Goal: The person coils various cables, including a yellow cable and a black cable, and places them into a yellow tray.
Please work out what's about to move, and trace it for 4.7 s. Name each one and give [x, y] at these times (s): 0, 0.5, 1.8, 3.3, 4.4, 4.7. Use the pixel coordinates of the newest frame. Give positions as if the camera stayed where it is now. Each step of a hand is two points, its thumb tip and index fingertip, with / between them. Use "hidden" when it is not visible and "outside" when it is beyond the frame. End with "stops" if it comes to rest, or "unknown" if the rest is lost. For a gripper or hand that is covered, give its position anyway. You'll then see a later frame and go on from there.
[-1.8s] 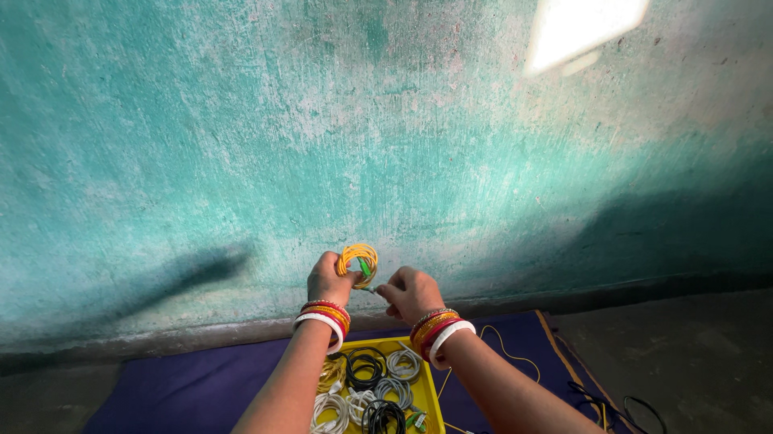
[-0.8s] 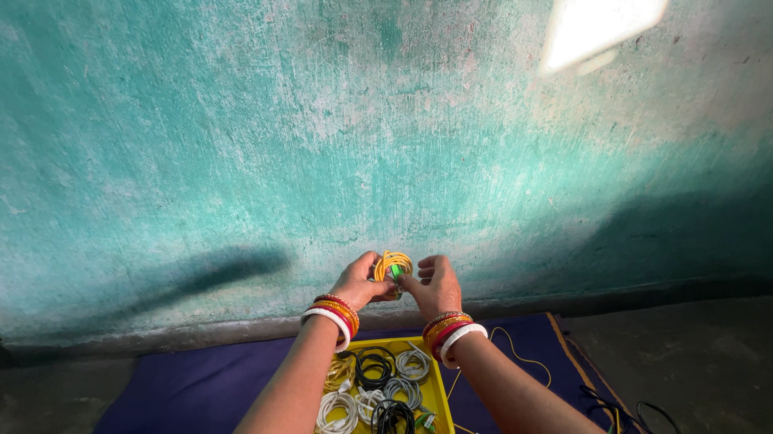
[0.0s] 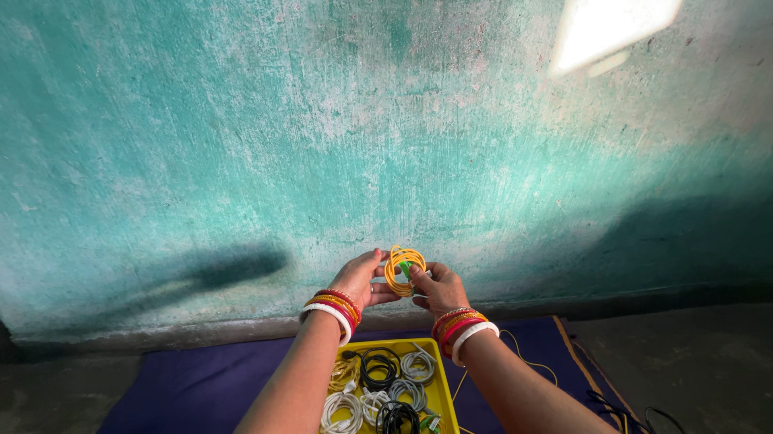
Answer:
yellow cable with green connectors: [405, 270] [395, 277] [399, 273] [417, 342] [434, 384] [433, 390]
left hand: [377, 249]/[391, 255] [393, 267]/[388, 262] [394, 272]/[391, 270] [412, 332]/[407, 324] [431, 371]/[420, 366] [424, 381]/[417, 370]
right hand: [413, 266]/[414, 271] [407, 273]/[403, 270] [416, 273]/[414, 273] [429, 336]/[428, 338] [442, 382]/[447, 381] [441, 384]/[444, 377]

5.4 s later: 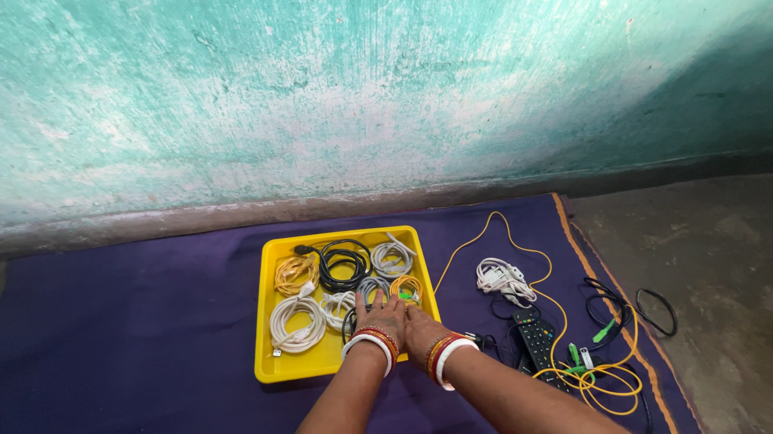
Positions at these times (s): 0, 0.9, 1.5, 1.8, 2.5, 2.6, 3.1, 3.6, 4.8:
yellow cable with green connectors: [516, 246] [516, 246] [516, 246] [522, 250] [540, 269] [543, 239] [512, 143] [481, 127] [393, 186]
left hand: [400, 320]/[401, 298] [423, 306]/[424, 284] [526, 335]/[524, 319] [544, 386]/[530, 369] [604, 242]/[593, 258] [623, 201]/[621, 221] outside [490, 112]/[457, 105] [388, 164]/[388, 158]
right hand: [402, 343]/[394, 315] [449, 298]/[439, 285] [534, 310]/[521, 303] [555, 367]/[530, 352] [574, 280]/[556, 276] [586, 277]/[564, 267] [617, 254]/[607, 274] [668, 135]/[600, 181] [454, 201]/[445, 184]

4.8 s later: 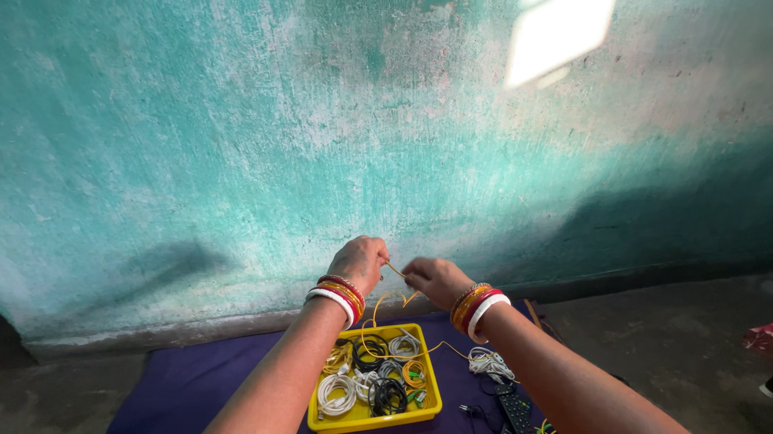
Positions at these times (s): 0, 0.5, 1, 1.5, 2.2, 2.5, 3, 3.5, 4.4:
yellow cable with green connectors: [396, 283] [399, 283] [369, 286] [381, 291] [377, 278] [359, 285] [375, 292] [384, 278] [390, 283]
left hand: [381, 262]/[382, 260] [370, 230]/[387, 246] [337, 229]/[339, 231] [371, 277]/[378, 288] [373, 241]/[383, 243] [356, 253]/[361, 253] [379, 265]/[391, 289] [375, 239]/[389, 255] [394, 277]/[395, 296]
right hand: [407, 275]/[406, 271] [401, 261]/[405, 278] [365, 323]/[367, 332] [370, 280]/[376, 275] [371, 303]/[371, 315] [363, 311]/[367, 311] [387, 273]/[389, 269] [376, 288]/[378, 309] [403, 276]/[405, 272]

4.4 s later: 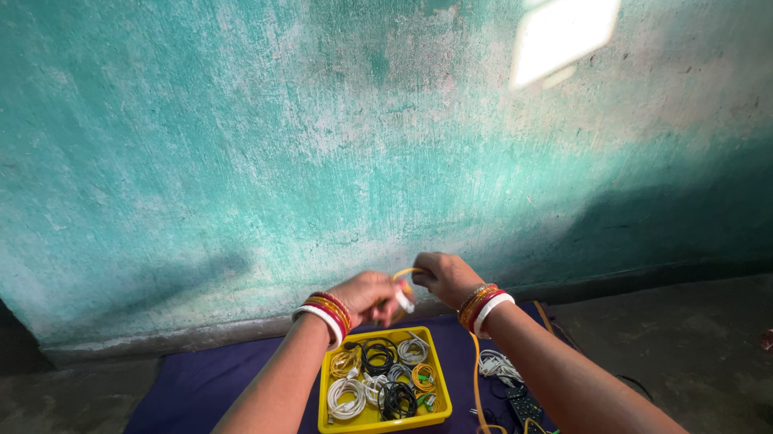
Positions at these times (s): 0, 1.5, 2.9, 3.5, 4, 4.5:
yellow cable with green connectors: [401, 285] [376, 294] [368, 291] [391, 274] [363, 273] [369, 300]
left hand: [405, 280]/[406, 299] [380, 263]/[382, 293] [367, 258]/[376, 286] [385, 246]/[398, 261] [359, 243]/[369, 251] [378, 260]/[384, 303]
right hand: [414, 279]/[416, 274] [379, 305]/[384, 300] [384, 280]/[386, 280] [408, 257]/[398, 263] [374, 314]/[378, 314] [385, 286]/[386, 278]

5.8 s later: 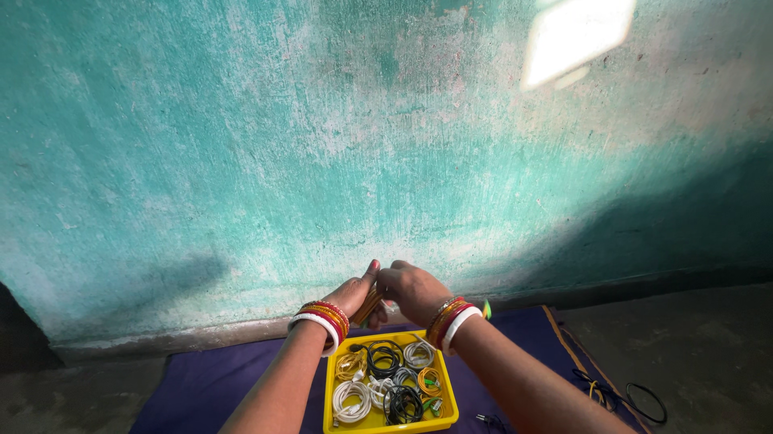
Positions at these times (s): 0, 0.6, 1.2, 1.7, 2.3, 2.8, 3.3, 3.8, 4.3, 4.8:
yellow cable with green connectors: [368, 304] [372, 266] [362, 303] [369, 293] [373, 281] [384, 287] [383, 282] [382, 280] [376, 279] [369, 282]
left hand: [372, 262]/[384, 308] [359, 238]/[374, 248] [367, 265]/[370, 291] [367, 255]/[387, 281] [379, 273]/[383, 269] [379, 281]/[372, 272] [380, 270]/[382, 271] [375, 266]/[367, 265] [373, 265]/[376, 257] [365, 270]/[365, 266]
right hand: [383, 289]/[382, 288] [392, 306]/[394, 310] [376, 297]/[366, 294] [377, 273]/[377, 271] [388, 257]/[389, 256] [404, 246]/[400, 249] [404, 264]/[415, 257] [405, 248]/[385, 264] [391, 249]/[381, 272] [383, 281]/[382, 273]

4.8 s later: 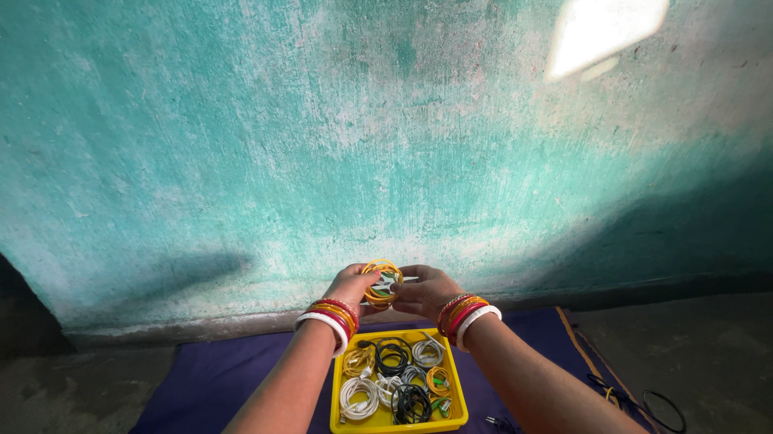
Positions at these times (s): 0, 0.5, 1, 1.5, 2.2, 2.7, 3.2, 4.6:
yellow cable with green connectors: [382, 283] [400, 282] [394, 277] [395, 273] [393, 275] [381, 278] [389, 278] [376, 362]
left hand: [378, 270]/[378, 267] [392, 279]/[393, 279] [385, 282]/[387, 258] [390, 274]/[385, 263] [388, 272]/[390, 266] [373, 275]/[374, 275] [386, 274]/[389, 275] [367, 359]/[372, 360]
right hand: [397, 283]/[395, 275] [413, 283]/[413, 264] [411, 271]/[410, 270] [408, 273]/[410, 264] [411, 279]/[409, 273] [410, 277]/[410, 277] [407, 291]/[409, 290] [391, 363]/[392, 361]

